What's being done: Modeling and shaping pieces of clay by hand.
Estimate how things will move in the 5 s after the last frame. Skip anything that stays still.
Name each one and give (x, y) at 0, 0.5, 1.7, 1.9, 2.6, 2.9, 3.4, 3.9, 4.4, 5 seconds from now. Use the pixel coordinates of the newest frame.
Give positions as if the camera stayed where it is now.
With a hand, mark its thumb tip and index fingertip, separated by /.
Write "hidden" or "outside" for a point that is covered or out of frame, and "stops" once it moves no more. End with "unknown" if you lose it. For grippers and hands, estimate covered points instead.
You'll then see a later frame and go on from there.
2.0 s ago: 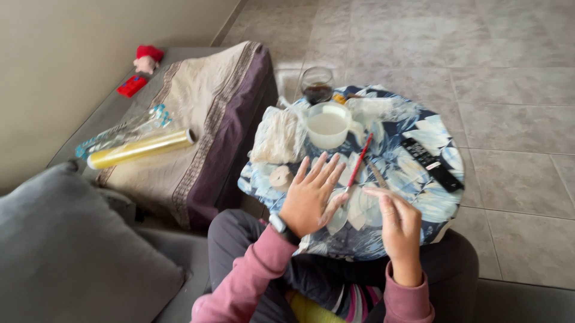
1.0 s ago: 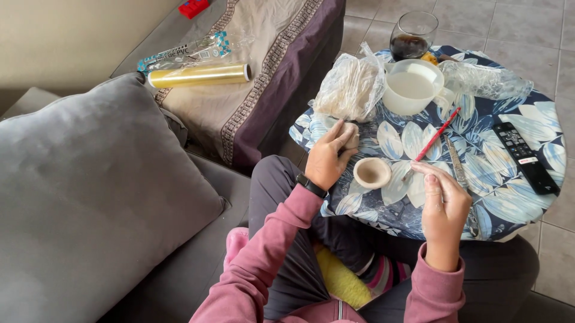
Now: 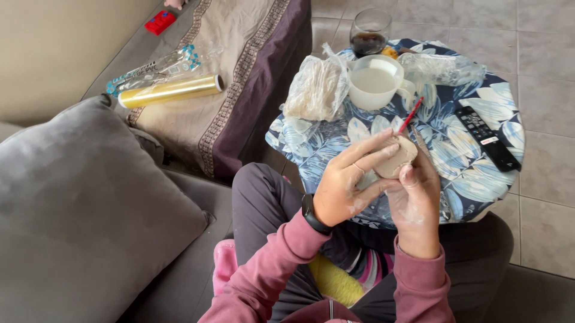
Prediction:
beige clay lump: (395, 157) (427, 172) (434, 188) (440, 189) (451, 205) (454, 214) (436, 210) (383, 125) hidden hidden
beige clay piece, coil-like: hidden hidden hidden hidden hidden hidden (491, 201) (481, 194) (485, 205) (509, 215)
left hand: (401, 183)/(396, 148) (430, 193)/(428, 166) (434, 212)/(414, 134) (438, 213)/(428, 138) (455, 226)/(457, 166) (460, 233)/(475, 199) (435, 223)/(378, 162) (392, 139)/(377, 91) (380, 137)/(393, 120) (399, 124)/(393, 106)
right hand: (408, 166)/(402, 138) (437, 165)/(435, 156) (445, 175)/(442, 169) (469, 175)/(459, 171) (490, 180)/(468, 173) (495, 183)/(473, 171) (543, 198)/(521, 184) (507, 184)/(529, 168) (562, 197)/(507, 173) (551, 195)/(503, 228)

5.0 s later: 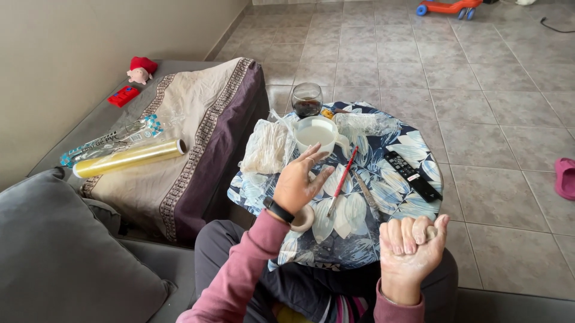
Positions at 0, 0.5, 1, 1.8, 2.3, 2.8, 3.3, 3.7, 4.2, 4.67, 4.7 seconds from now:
beige clay piece, coil-like: (424, 235) hidden hidden (295, 241) (309, 285) (308, 276) (351, 247) (343, 255) (331, 265) (320, 277) (311, 277)
left hand: (332, 169)/(326, 155) (397, 239)/(391, 217) (383, 238)/(362, 175) (280, 217)/(297, 198) (307, 252)/(312, 206) (258, 244)/(262, 199) (266, 235)/(264, 199) (281, 235)/(279, 195) (376, 251)/(376, 190) (317, 238)/(317, 186) (313, 231)/(304, 176)
right hand: (448, 215)/(422, 248) (392, 248)/(387, 200) (389, 246)/(361, 214) (359, 258)/(358, 213) (302, 286)/(296, 249) (324, 247)/(311, 224) (357, 230)/(342, 234) (355, 225)/(352, 258) (334, 258)/(320, 214) (324, 263)/(311, 218) (314, 272)/(303, 226)

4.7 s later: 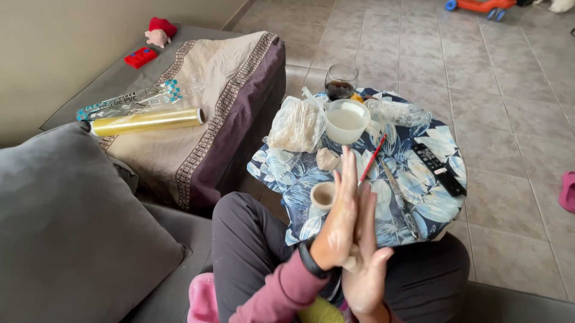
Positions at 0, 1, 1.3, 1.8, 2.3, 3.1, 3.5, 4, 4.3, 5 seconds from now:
beige clay piece, coil-like: (353, 258) (348, 262) (340, 268) (339, 266) (358, 266) (365, 260) (402, 253) (359, 231) (388, 259) (322, 259)
left hand: (364, 215)/(355, 159) (336, 212)/(322, 171) (367, 245)/(321, 228) (343, 233)/(316, 186) (348, 243)/(354, 194) (311, 215)/(318, 181) (340, 230)/(355, 208) (343, 229)/(348, 206) (394, 284)/(391, 228) (302, 215)/(276, 169)
right hand: (356, 255)/(341, 209) (368, 234)/(350, 194) (365, 225)/(345, 186) (363, 226)/(353, 183) (353, 233)/(334, 195) (384, 231)/(346, 220) (460, 220)/(433, 249) (403, 234)/(402, 204) (417, 222)/(394, 174) (365, 294)/(321, 233)

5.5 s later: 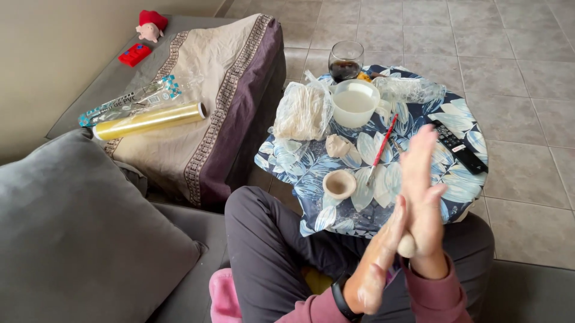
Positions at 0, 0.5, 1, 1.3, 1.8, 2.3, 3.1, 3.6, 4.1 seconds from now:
beige clay piece, coil-like: (406, 242) hidden hidden hidden hidden hidden (382, 231) (402, 234) hidden
left hand: (377, 264)/(408, 208) (370, 234)/(363, 176) (337, 200)/(315, 152) (372, 207)/(351, 173) (335, 210)/(314, 178) (327, 216)/(321, 170) (387, 243)/(380, 220) (396, 242)/(391, 232) (296, 194)/(297, 186)
right hand: (446, 190)/(429, 131) (356, 258)/(343, 210) (396, 204)/(390, 153) (379, 221)/(363, 194) (350, 236)/(349, 188) (357, 224)/(362, 180) (439, 202)/(433, 235) (462, 204)/(458, 234) unknown

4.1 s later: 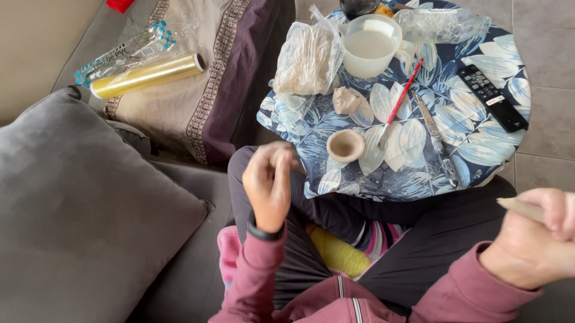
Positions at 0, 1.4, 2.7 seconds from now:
left hand: (293, 156)/(294, 146) (356, 218)/(362, 126) (356, 191)/(340, 157)

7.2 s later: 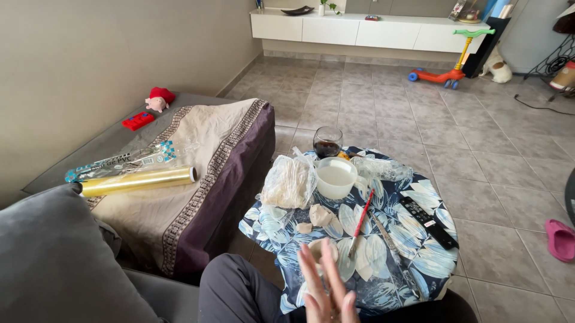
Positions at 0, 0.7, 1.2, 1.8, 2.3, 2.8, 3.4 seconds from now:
beige clay piece, coil-like: hidden (380, 299) (353, 285) (288, 290) (280, 289) (283, 295) (285, 297)
left hand: (315, 281)/(317, 254) (357, 317)/(367, 299) (326, 301)/(322, 284) (283, 308)/(281, 289) (273, 307)/(270, 285) (276, 308)/(274, 290) (278, 312)/(277, 293)
right hand: (334, 286)/(330, 244) (427, 264)/(413, 261) (453, 277)/(440, 278) (436, 210)/(428, 203) (435, 208)/(423, 206) (431, 209)/(422, 206) (428, 209)/(420, 207)

